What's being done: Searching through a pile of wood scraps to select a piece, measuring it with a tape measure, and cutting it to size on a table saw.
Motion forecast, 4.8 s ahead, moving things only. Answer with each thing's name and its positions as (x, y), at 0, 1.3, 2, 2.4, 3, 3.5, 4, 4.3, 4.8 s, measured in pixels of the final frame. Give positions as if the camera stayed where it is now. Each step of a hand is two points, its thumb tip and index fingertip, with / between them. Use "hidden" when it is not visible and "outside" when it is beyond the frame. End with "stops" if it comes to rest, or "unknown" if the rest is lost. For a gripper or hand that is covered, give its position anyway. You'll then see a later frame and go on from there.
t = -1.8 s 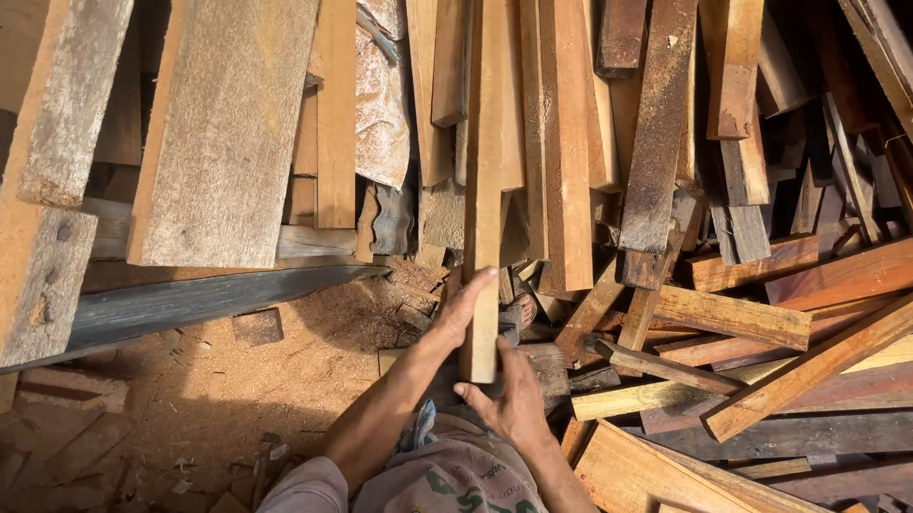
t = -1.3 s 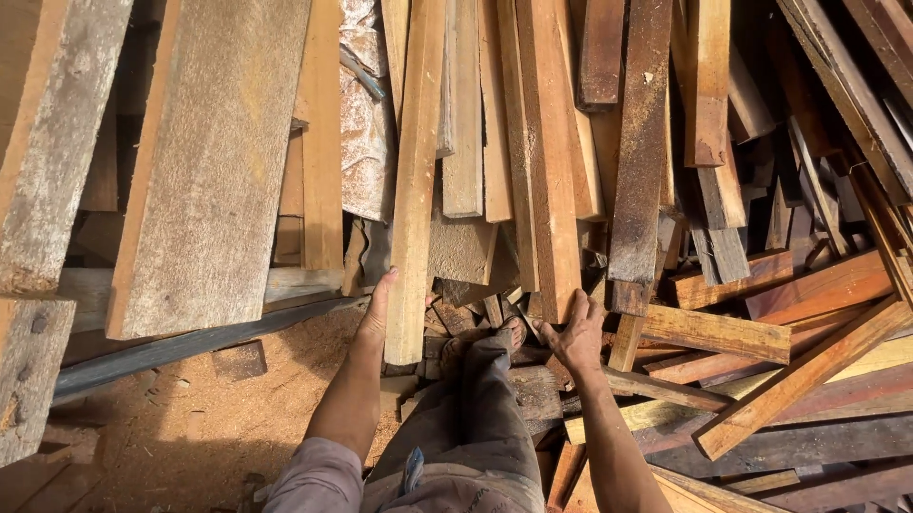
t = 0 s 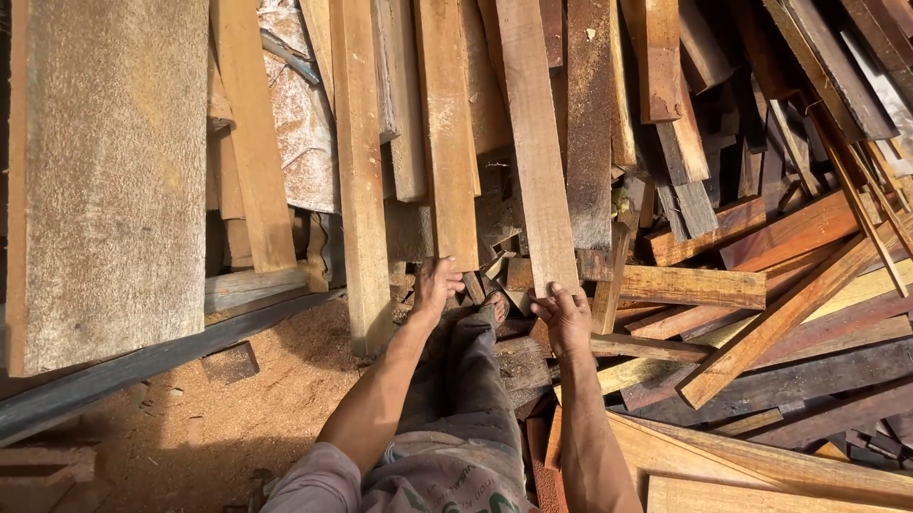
reddish-brown wooden plank: (536, 150) (377, 338) (462, 396) (507, 439) (460, 453) (387, 490) outside outside (268, 472)
sawdust-covered tan plank: (448, 135) (415, 176) (415, 176) (415, 176) (415, 176) (415, 176) (415, 176) (415, 176) hidden
left hand: (456, 253)/(450, 259) (341, 444)/(377, 422) (388, 463)/(378, 487) (415, 502)/outside outside outside outside outside/(316, 495) outside
right hand: (553, 284)/(562, 288) (425, 312)/(414, 321) (419, 410)/(421, 398) (489, 369)/(481, 369) (456, 389)/(451, 379) (407, 409)/(413, 400) (405, 501)/(384, 459) (380, 491)/(400, 452) (331, 443)/(363, 411)

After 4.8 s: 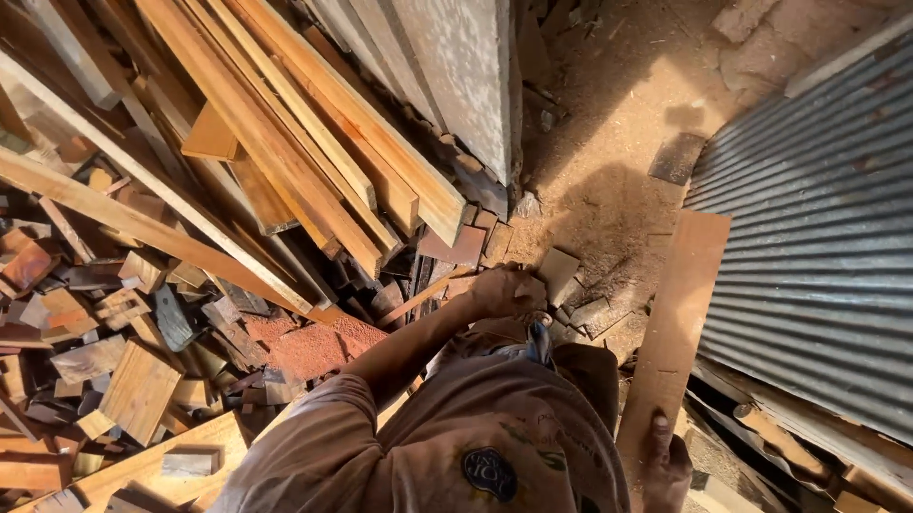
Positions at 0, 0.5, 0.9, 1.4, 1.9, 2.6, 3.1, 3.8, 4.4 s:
reddish-brown wooden plank: (671, 349) (688, 252) (746, 102) outside outside outside outside outside outside
left hand: (533, 301)/(536, 281) (575, 202)/(548, 199) (660, 97)/(628, 106) outside outside outside outside outside outside
right hand: (654, 423)/(649, 452) (688, 329)/(687, 338) (763, 153)/(752, 186) (779, 15)/(772, 58) outside outside outside outside outside

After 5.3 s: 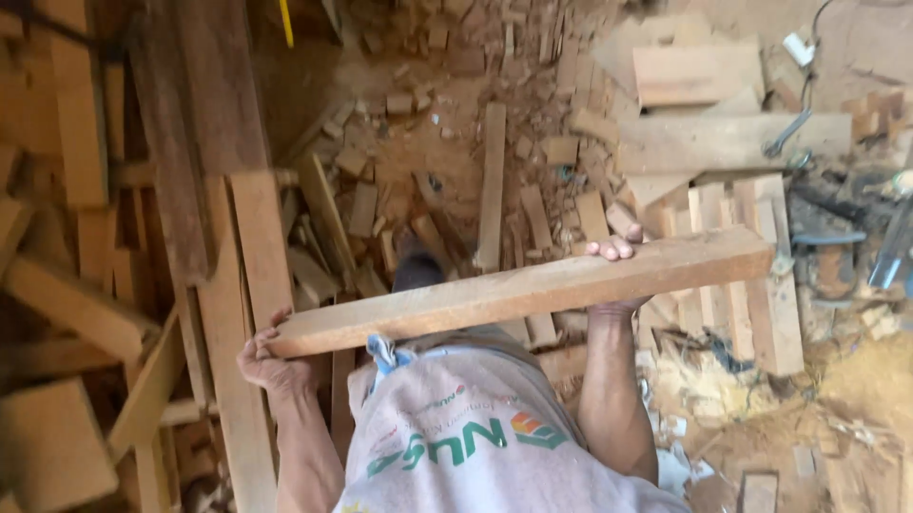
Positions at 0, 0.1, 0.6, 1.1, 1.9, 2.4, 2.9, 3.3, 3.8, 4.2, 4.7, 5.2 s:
reddish-brown wooden plank: (516, 292) (497, 244) (487, 67) outside outside outside outside outside outside outside outside outside
left hand: (247, 338)/(270, 340) (230, 296)/(252, 296) (273, 118)/(264, 120) (352, 44)/(369, 70) outside/(363, 2) outside outside outside outside outside outside outside
right hand: (674, 262)/(643, 230) (669, 214)/(634, 182) (655, 21)/(619, 12) outside outside outside outside outside outside outside outside outside

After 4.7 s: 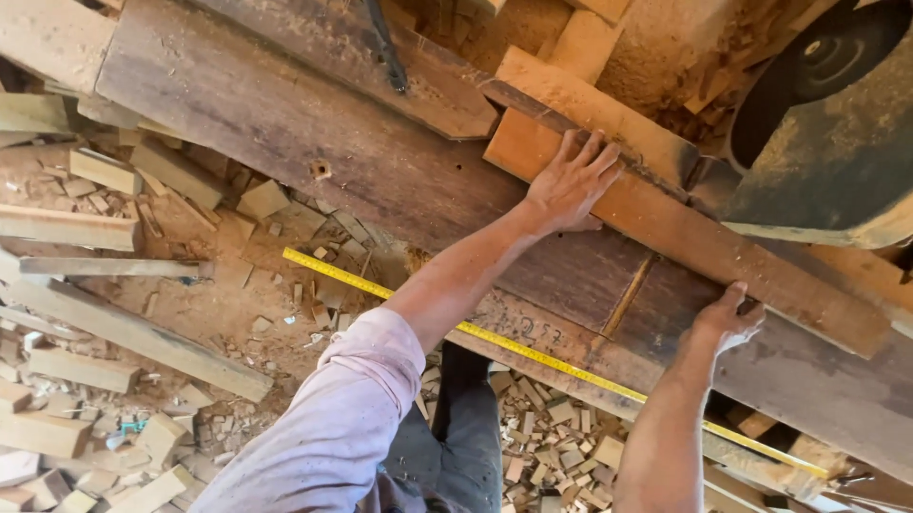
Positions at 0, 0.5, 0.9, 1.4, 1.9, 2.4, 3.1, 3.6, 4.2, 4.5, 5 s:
reddish-brown wooden plank: (682, 235) (722, 250) (712, 248) (668, 224) (657, 220) (652, 219) (645, 218) (631, 212) (559, 220) (426, 214) (308, 173)
short reddish-brown cut board: hidden hidden hidden hidden hidden hidden hidden hidden (797, 302) (797, 302) (680, 308)
circular saw with guard and black handle: (827, 135) (881, 174) (892, 176) (886, 185) (874, 206) (862, 230) (840, 270) (811, 289) (864, 209) (773, 246) (773, 246)
left hand: (599, 209)/(621, 165) (602, 229)/(623, 164) (602, 228)/(619, 165) (597, 229)/(618, 165) (597, 230)/(618, 166) (596, 232)/(616, 167) (596, 234)/(615, 168) (594, 235)/(614, 169) (583, 265)/(601, 202) (444, 259)/(475, 204) (467, 300)/(486, 267)
right hand: (746, 284)/(764, 304) outside outside outside outside outside (903, 417)/(888, 432) (872, 453)/(862, 463) outside (894, 273)/outside (652, 279)/(680, 272)

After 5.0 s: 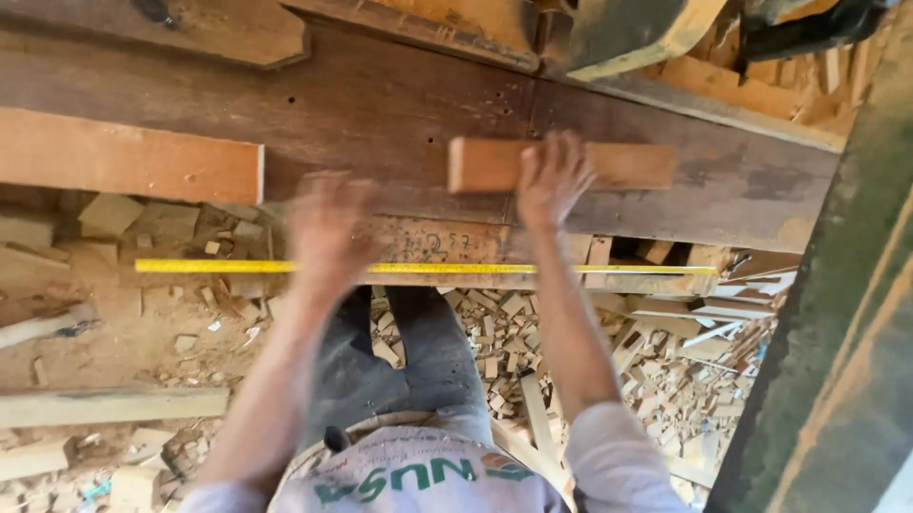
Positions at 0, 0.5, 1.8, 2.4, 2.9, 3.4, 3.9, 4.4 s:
short reddish-brown cut board: (561, 165) (500, 216) (206, 389) (139, 432) (104, 411) (173, 407) (311, 349) (344, 309)
left hand: (358, 233)/(359, 191) (406, 283)/(390, 248) outside/(149, 481) outside/(19, 507) outside outside/(30, 490) (217, 428)/(140, 388) (200, 374)/(188, 325)
right hand: (531, 147)/(553, 131) (554, 237)/(559, 236) (239, 397)/(217, 358) (192, 426)/(142, 370) (260, 298)/(240, 312) (360, 277)/(299, 269) (429, 246)/(376, 206) (444, 267)/(411, 205)

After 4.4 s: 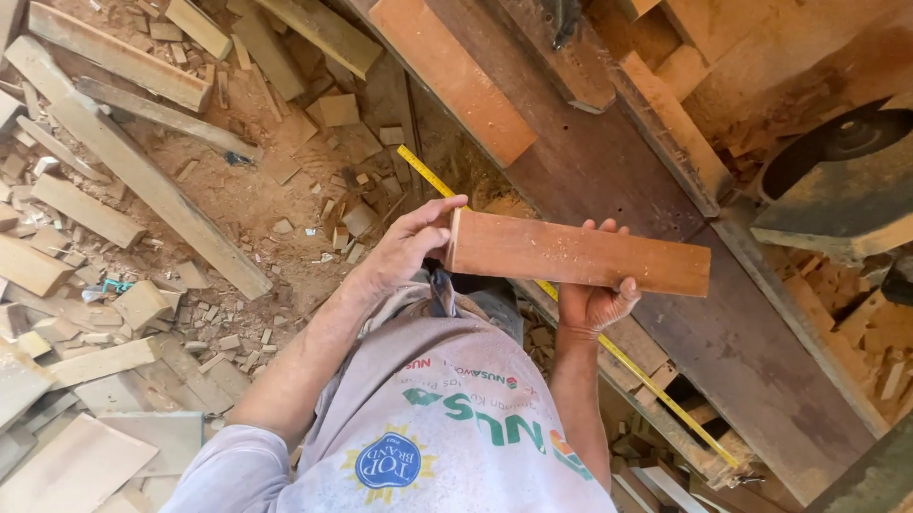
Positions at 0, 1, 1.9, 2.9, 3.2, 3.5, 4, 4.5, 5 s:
short reddish-brown cut board: (578, 255) (547, 248) (569, 265) (663, 207) (676, 193) (672, 185) (674, 183) (672, 181) (665, 177)
circular saw with guard and black handle: (845, 185) (845, 185) (845, 185) (845, 185) (845, 185) (845, 185) (897, 206) (909, 204) (894, 217)
left hand: (445, 232)/(466, 200) (452, 204)/(437, 237) (502, 256)/(502, 200) (651, 234)/(688, 193) (663, 221)/(700, 179) (656, 210)/(691, 166) (658, 204)/(691, 162) (655, 202)/(685, 162) (652, 205)/(681, 163)
right hand: (634, 280)/(630, 232) (573, 228)/(561, 248) (646, 303)/(650, 315) (652, 301)/(681, 311) (652, 304)/(683, 313) (670, 308)/(689, 315) outside outside (903, 323)/(905, 329)

